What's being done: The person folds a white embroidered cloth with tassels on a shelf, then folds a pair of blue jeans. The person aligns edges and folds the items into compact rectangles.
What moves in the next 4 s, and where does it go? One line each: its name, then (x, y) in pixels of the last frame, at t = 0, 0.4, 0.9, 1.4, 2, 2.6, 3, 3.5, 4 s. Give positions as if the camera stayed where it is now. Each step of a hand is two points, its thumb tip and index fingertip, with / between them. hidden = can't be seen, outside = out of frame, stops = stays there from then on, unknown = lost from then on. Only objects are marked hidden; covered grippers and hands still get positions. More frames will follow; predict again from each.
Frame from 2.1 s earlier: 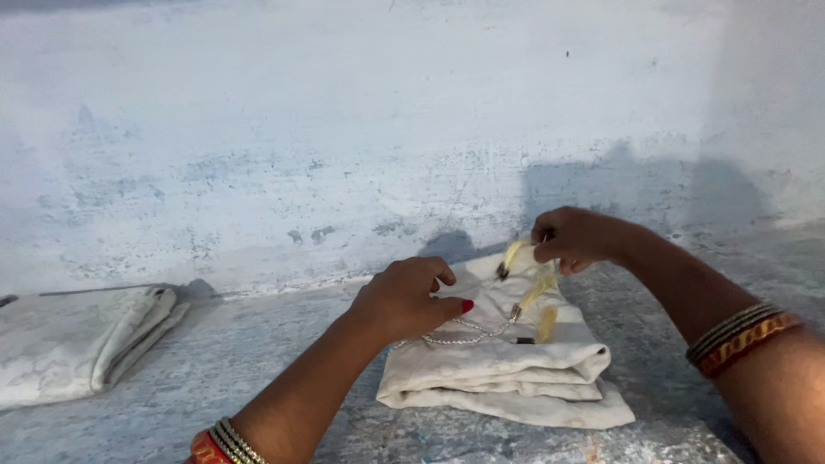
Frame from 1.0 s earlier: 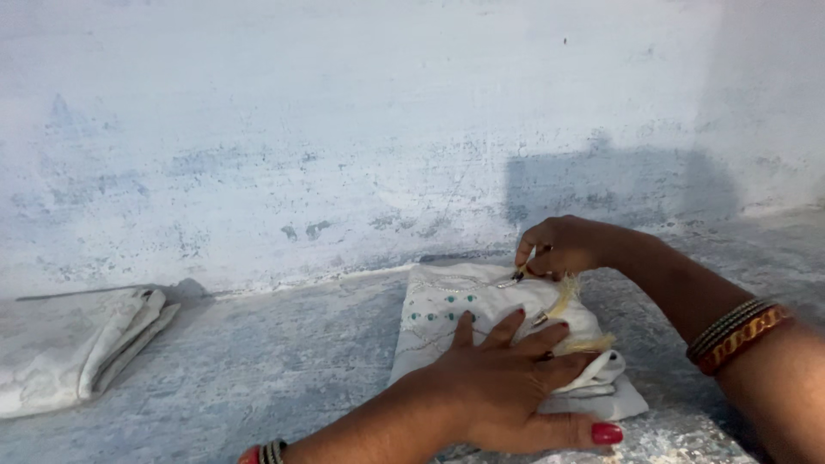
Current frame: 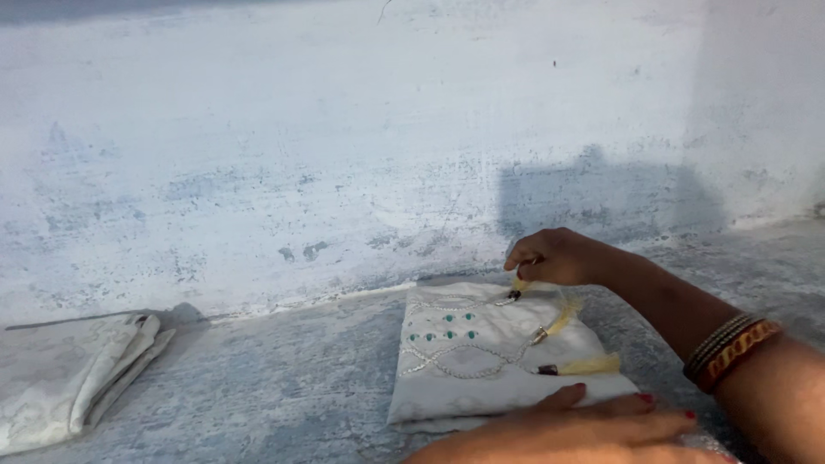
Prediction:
white embroidered cloth with tassels: (500, 353) (517, 350) (500, 356) (486, 364) (492, 363) stops
left hand: outside/(677, 422) (485, 314)/(451, 267) (422, 369)/(367, 373) (439, 328)/(423, 298) (445, 335)/(425, 311) (456, 341)/(427, 321) (497, 339)/(481, 332) (545, 451)/(563, 420) (533, 431)/(505, 416)
right hand: (522, 274)/(514, 269) (528, 286)/(545, 283) (516, 284)/(518, 283) (528, 307)/(521, 310) (525, 309)/(521, 308) (518, 270)/(518, 274) stops

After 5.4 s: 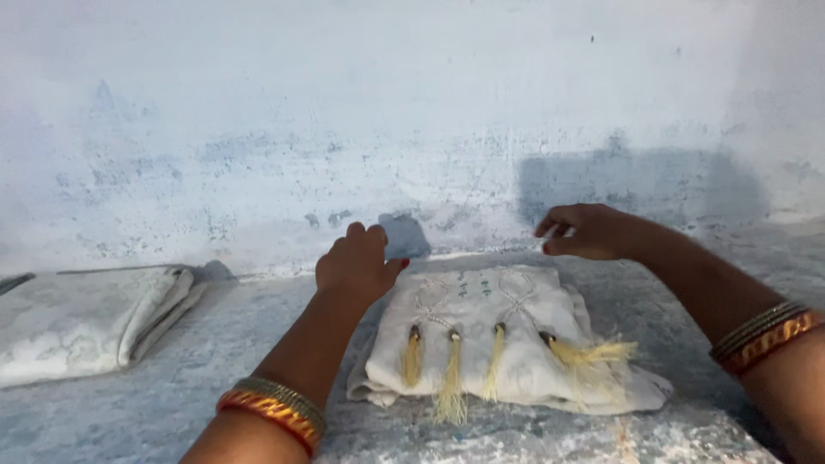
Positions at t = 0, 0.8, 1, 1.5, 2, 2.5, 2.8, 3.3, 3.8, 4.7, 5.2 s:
white embroidered cloth with tassels: (496, 338) (496, 338) (496, 340) (490, 321) (485, 287) (494, 300) (494, 300) (494, 300) (478, 293) (463, 312) (476, 315)
left hand: (407, 265)/(383, 244) (454, 301)/(416, 277) (412, 297)/(365, 301) (428, 301)/(406, 292) (425, 284)/(397, 238) (433, 315)/(419, 273) (516, 336)/(511, 282) (598, 400)/(556, 355) (570, 356)/(575, 298) (563, 368)/(588, 337) (396, 295)/(403, 275)
right hand: (539, 250)/(538, 235) (535, 269)/(526, 270) (526, 282)/(529, 274) (532, 260)/(535, 244) (525, 240)/(527, 207) (541, 260)/(548, 264) (541, 284)/(545, 285) (551, 255)/(568, 260) (610, 307)/(631, 309) (608, 334)/(590, 334) (582, 354)/(549, 325)

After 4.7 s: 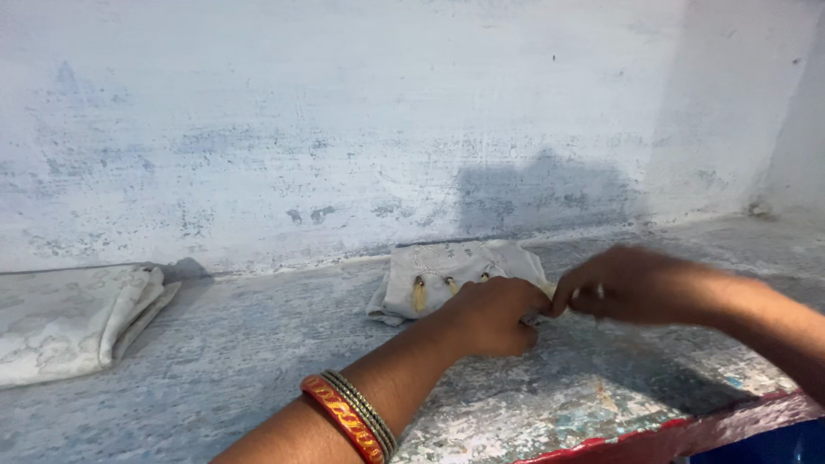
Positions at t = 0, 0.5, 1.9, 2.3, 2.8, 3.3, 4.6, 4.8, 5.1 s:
white embroidered cloth with tassels: (462, 278) (464, 286) (479, 284) (492, 225) (468, 315) (470, 323) (489, 327) (472, 321) (473, 325)
left hand: (526, 339)/(544, 313) (377, 286)/(382, 268) (407, 305)/(404, 286) (428, 182)/(412, 182) (398, 272)/(380, 254) (408, 282)/(383, 273) (503, 305)/(491, 276) (536, 339)/(528, 328) (524, 333)/(518, 320)
right hand: (560, 308)/(545, 311) (539, 328)/(512, 307) (533, 321)/(517, 298) (571, 207)/(558, 213) (494, 261)/(496, 266) (493, 267)/(485, 265) (490, 266)/(489, 264) (512, 262)/(506, 263) (503, 272)/(506, 275)

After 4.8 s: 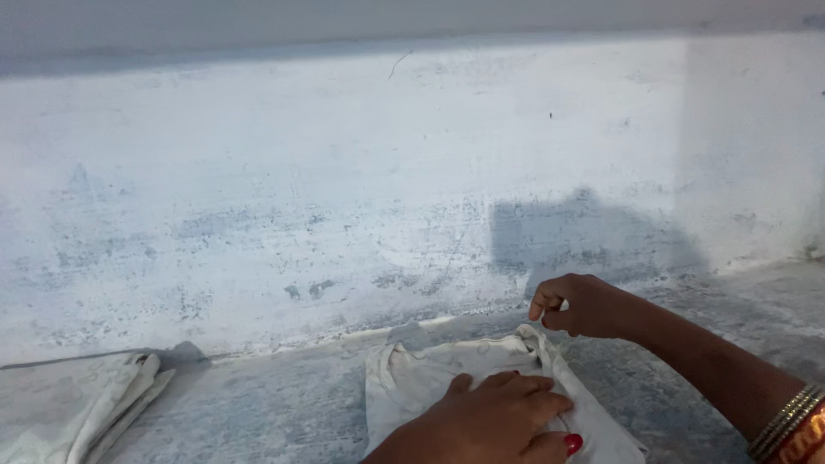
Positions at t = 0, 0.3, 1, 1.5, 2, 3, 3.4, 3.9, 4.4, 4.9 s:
white embroidered cloth with tassels: (496, 402) (498, 407) (497, 405) (489, 408) (495, 433) (491, 409) (496, 420) (478, 430) (452, 450) outside
left hand: (575, 434)/(564, 408) (559, 428)/(551, 400) (373, 329)/(373, 320) (366, 346)/(359, 342) (475, 371)/(472, 360) (389, 352)/(348, 346) (395, 385)/(365, 348) (380, 381)/(378, 328) (443, 345)/(419, 335) (514, 412)/(502, 392)
right hand: (540, 318)/(534, 318) (530, 329)/(535, 331) (532, 318)/(527, 313) (525, 314)/(526, 313) (500, 349)/(501, 360) (515, 330)/(502, 320) (549, 322)/(553, 327) (539, 377)/(538, 380) (508, 329)/(506, 327) (499, 325)/(473, 307)

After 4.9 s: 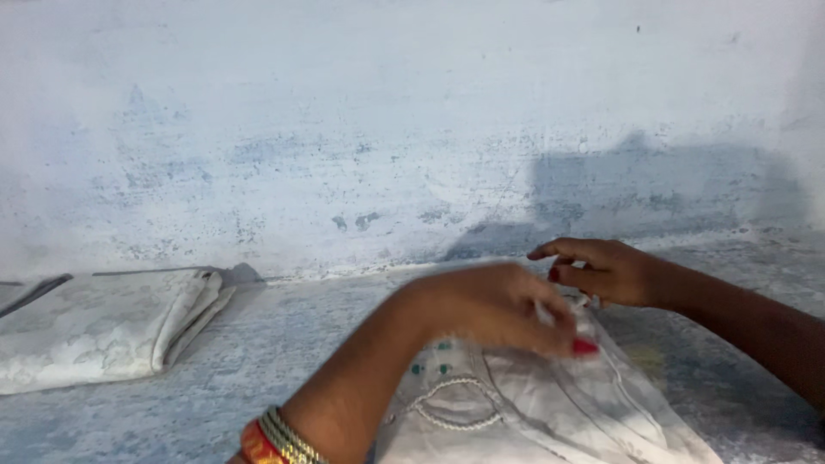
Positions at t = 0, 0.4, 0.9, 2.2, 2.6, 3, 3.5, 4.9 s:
white embroidered cloth with tassels: (522, 400) (526, 384) (496, 328) (470, 304) (476, 296) (505, 302) (505, 248) (573, 356)
left hand: (576, 355)/(559, 339) (437, 314)/(389, 314) (461, 255)/(426, 228) (545, 409)/(538, 330) (523, 346)/(566, 306) (478, 377)/(505, 348) (446, 245)/(472, 249) (467, 273)/(456, 263)
right hand: (557, 276)/(529, 259) (557, 302)/(569, 305) (573, 279)/(618, 296) (559, 298)/(566, 295) (577, 299)/(572, 297) (580, 315)/(571, 302) (585, 240)/(583, 244) (603, 247)/(595, 247)

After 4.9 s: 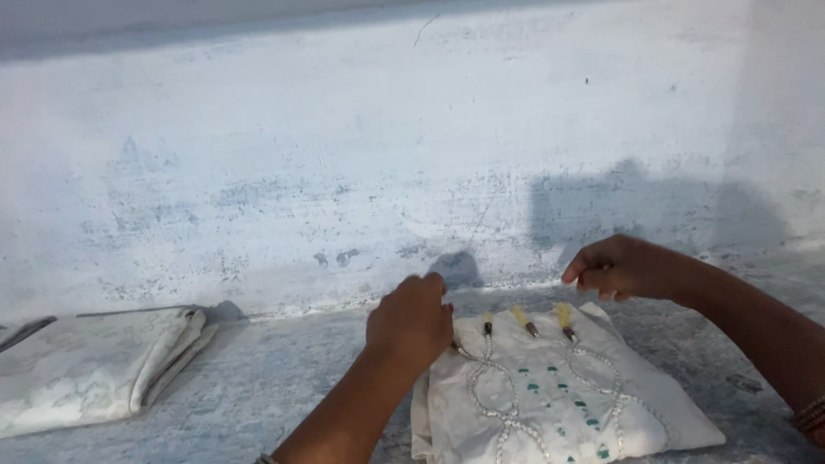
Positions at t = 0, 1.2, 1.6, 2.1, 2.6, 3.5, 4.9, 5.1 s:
left hand: (447, 311)/(436, 301) (419, 310)/(426, 295) (447, 361)/(461, 350) (425, 312)/(430, 308) (414, 300)/(421, 277) (447, 317)/(484, 290) (440, 305)/(412, 282) (425, 315)/(389, 314)
right hand: (578, 280)/(571, 279) (531, 297)/(514, 297) (529, 301)/(515, 302) (526, 305)/(517, 305) (534, 300)/(522, 299) (542, 303)/(529, 300) (582, 300)/(577, 293) (576, 309)/(581, 302)

